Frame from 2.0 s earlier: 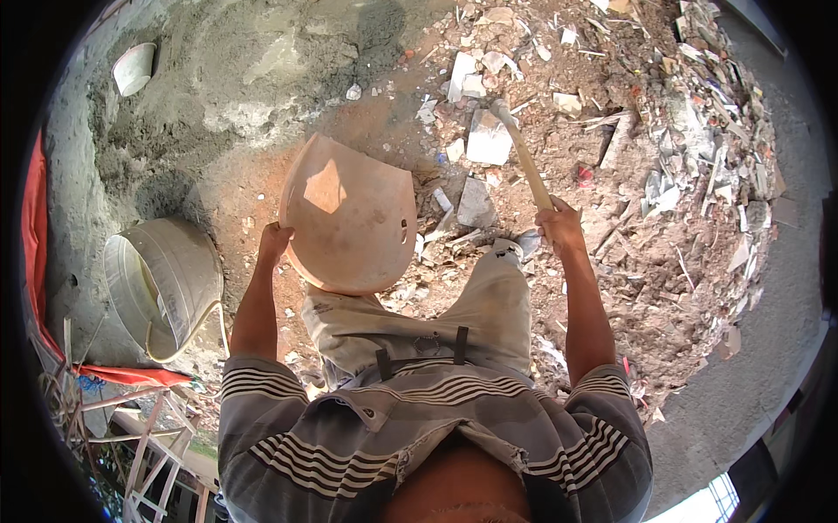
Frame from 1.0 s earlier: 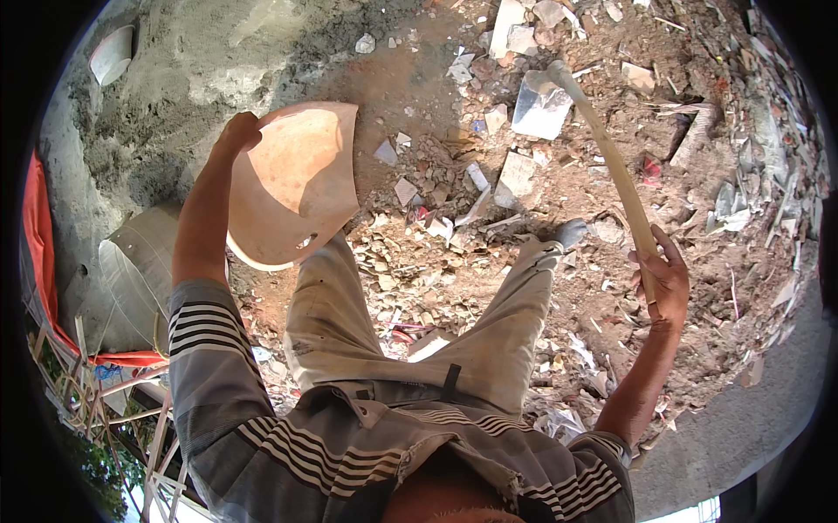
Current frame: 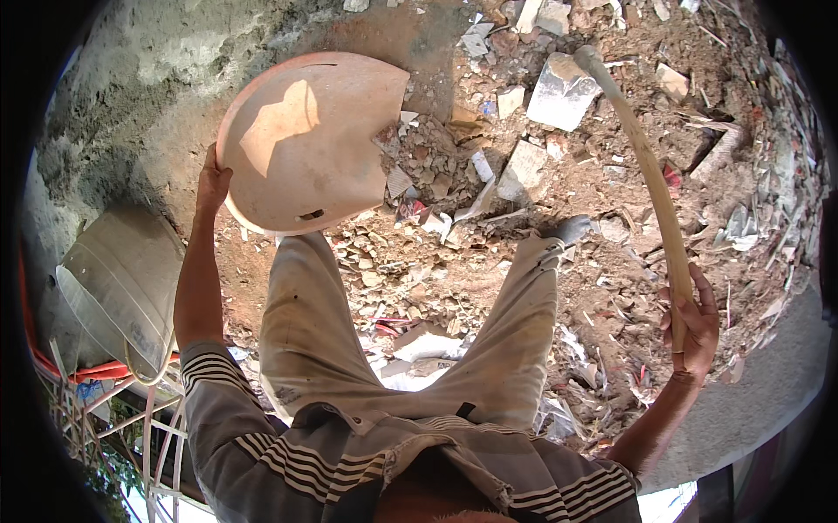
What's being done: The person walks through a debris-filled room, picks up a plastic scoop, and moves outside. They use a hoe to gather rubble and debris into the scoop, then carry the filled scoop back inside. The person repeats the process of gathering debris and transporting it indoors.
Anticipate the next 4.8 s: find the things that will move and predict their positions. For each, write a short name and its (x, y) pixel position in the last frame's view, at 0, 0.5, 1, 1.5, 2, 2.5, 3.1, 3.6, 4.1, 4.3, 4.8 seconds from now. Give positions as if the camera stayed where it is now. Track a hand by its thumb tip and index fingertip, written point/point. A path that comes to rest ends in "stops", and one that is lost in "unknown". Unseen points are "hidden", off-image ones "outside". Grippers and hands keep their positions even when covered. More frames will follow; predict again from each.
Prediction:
orange plastic scoop: (312, 141) (443, 214) (406, 204) (387, 195) stops
wooden-handled hoe: (648, 167) (652, 178) (651, 190) (583, 168) (553, 175) (673, 48) (632, 25) (569, 81) (522, 216) (617, 116) (682, 55)
left hand: (228, 165)/(225, 135) (378, 247)/(368, 233) (363, 284)/(341, 268) (346, 264)/(327, 265) (528, 322)/(492, 273) (597, 181)/(585, 152) (642, 113)/(634, 111) (574, 224)/(566, 219) (482, 380)/(473, 363) (535, 295)/(527, 267) (625, 165)/(610, 145)
right hand: (682, 295)/(692, 267) (677, 297)/(685, 268) (656, 310)/(667, 267) (578, 325)/(593, 278) (505, 239)/(512, 229) (649, 43)/(652, 41) (614, 2)/outside (549, 99)/(578, 61) (495, 287)/(531, 241) (578, 172)/(619, 140) (656, 60)/(679, 45)

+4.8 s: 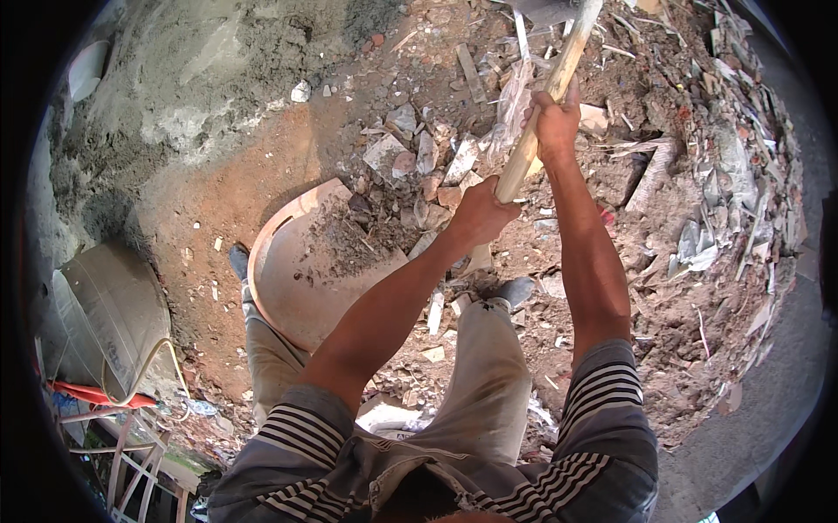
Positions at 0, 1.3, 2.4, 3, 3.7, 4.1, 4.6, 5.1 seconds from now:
wooden-handled hoe: (560, 78) (434, 232) (412, 208) (474, 94) (456, 185) (408, 303) (540, 70) (423, 222)
left hand: (518, 207)/(506, 192) (397, 405)/(390, 387) (426, 359)/(422, 357) (401, 272)/(393, 247) (426, 324)/(417, 310) (369, 448)/(358, 426) (495, 221)/(487, 213) (393, 376)/(389, 369)
right hand: (536, 95)/(565, 71) (402, 294)/(438, 252) (401, 239)/(433, 196) (431, 127)/(490, 94) (441, 197)/(461, 175) (377, 353)/(408, 321) (511, 82)/(539, 69) (402, 250)/(436, 225)

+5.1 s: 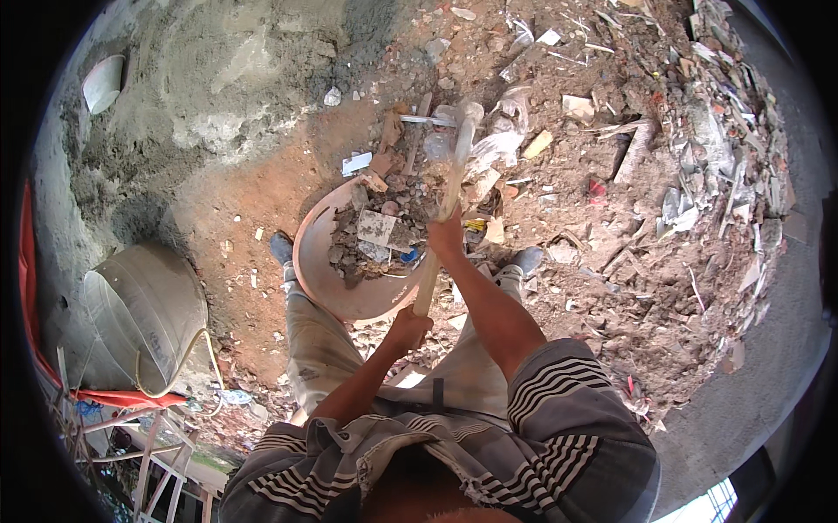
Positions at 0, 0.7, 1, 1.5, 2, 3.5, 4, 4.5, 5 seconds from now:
wooden-handled hoe: (449, 199) (543, 144) (506, 160) (446, 283) (514, 135) (461, 76) (435, 203) (426, 301) (473, 136)
left hand: (432, 325)/(427, 321) (469, 261)/(461, 247) (471, 265)/(464, 256) (377, 397)/(363, 383) (451, 244)/(441, 231) (429, 167)/(417, 157) (427, 314)/(415, 307) (363, 422)/(350, 409) (436, 224)/(424, 212)
right hand: (433, 223)/(459, 202) (509, 160)/(523, 155) (487, 170)/(493, 169) (407, 309)/(416, 303) (486, 145)/(493, 144) (442, 86)/(442, 86) (417, 227)/(425, 226) (384, 341)/(390, 339) (446, 146)/(446, 147)

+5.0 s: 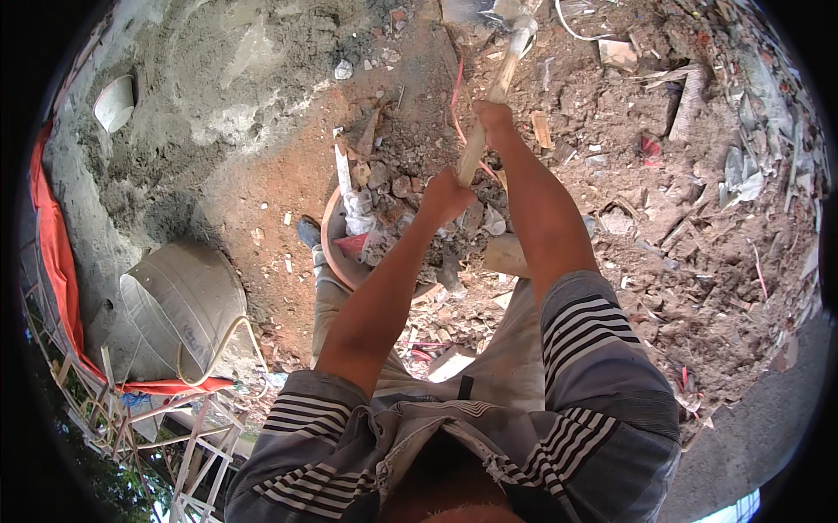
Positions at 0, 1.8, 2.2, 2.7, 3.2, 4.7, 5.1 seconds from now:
wooden-handled hoe: (499, 92) (375, 82) (395, 82) (411, 78) (436, 82) (477, 356) (408, 418)
short dark piece of wood: (369, 131) (386, 154) (401, 182) (449, 325) (407, 356) hidden hidden
left hand: (465, 194)/(451, 181) (323, 135)/(317, 116) (340, 131)/(336, 112) (360, 115)/(351, 111) (384, 94)/(371, 94) (448, 375)/(450, 362) (344, 445)/(343, 424)
right hand: (472, 106)/(472, 108) (379, 190)/(385, 195) (417, 209)/(422, 219) (445, 338)/(442, 341) (394, 357)/(393, 358) outside (432, 448)/(428, 437)

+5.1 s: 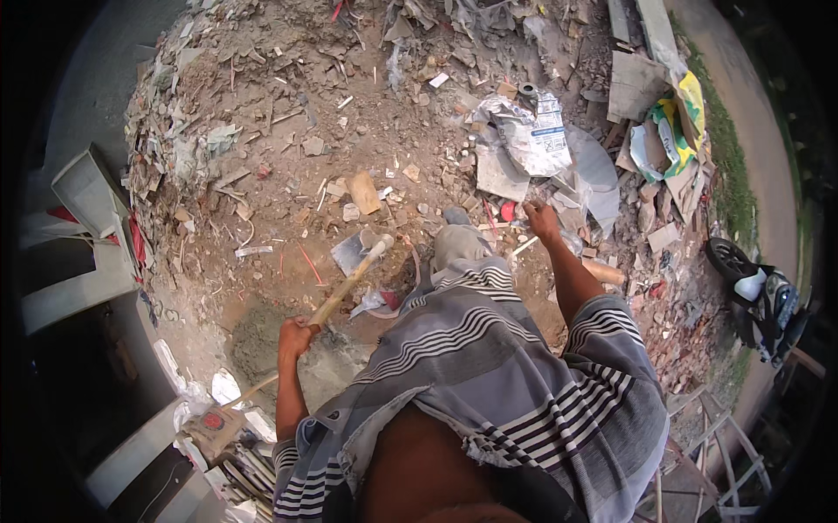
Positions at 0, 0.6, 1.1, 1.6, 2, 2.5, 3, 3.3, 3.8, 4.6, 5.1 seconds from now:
wooden-handled hoe: (344, 288) (388, 389) (396, 376) (393, 354) (389, 345) (382, 339) (382, 344) (384, 345) (378, 345) (382, 351) (391, 363)
tan rectangular board: (364, 194) (364, 194) (364, 194) (364, 194) (371, 191) (377, 195) (377, 195) (349, 195) stops
small thin metal piece: hidden hidden hidden hidden hidden hidden (414, 221) (389, 194) (379, 139) (437, 103) (621, 227)
left hand: (319, 330)/(315, 328) (396, 418)/(389, 413) (405, 394)/(398, 395) (404, 383)/(396, 384) (395, 376)/(386, 377) (385, 368)/(377, 371) (381, 373)/(374, 377) (386, 376)/(380, 381) (383, 369)/(378, 372) (385, 362)/(383, 365) (390, 389)/(381, 387)
right hand: (527, 202)/(530, 206) (453, 247)/(457, 247) (442, 258)/(451, 252) (397, 216)/(405, 200) (388, 204)/(395, 182) (405, 207)/(414, 199) (406, 218)/(409, 218) (381, 188)/(384, 193) (373, 121)/(373, 130) (435, 105)/(460, 115) (625, 226)/(618, 227)

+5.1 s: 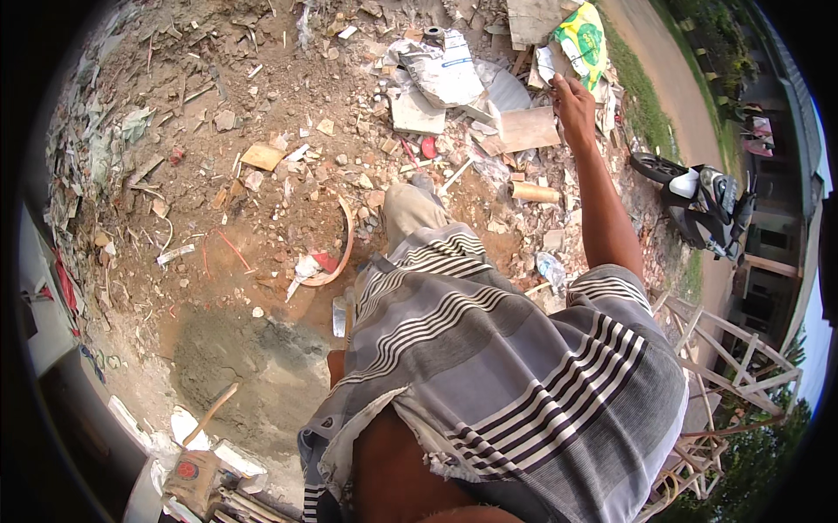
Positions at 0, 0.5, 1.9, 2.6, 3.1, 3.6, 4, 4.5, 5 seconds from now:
small thin metal piece: (554, 81) (578, 105) (486, 63) outside (555, 26) (563, 43) (588, 34) (580, 35) (569, 46)
left hand: (351, 357)/(341, 359) (339, 344)/(318, 351) (474, 45)/(471, 47) outside (559, 31)/(541, 30) (561, 55)/(550, 52) (593, 39)/(576, 35) (571, 18)/(570, 28) (565, 30)/(569, 42)
right hand: (557, 77)/(551, 85) (584, 98)/(574, 104) (508, 91)/(502, 74) (586, 39)/(554, 32) (572, 22)/(563, 21) (585, 40)/(572, 35) (608, 38)/(586, 28) (593, 44)/(578, 34) (571, 61)/(566, 57)

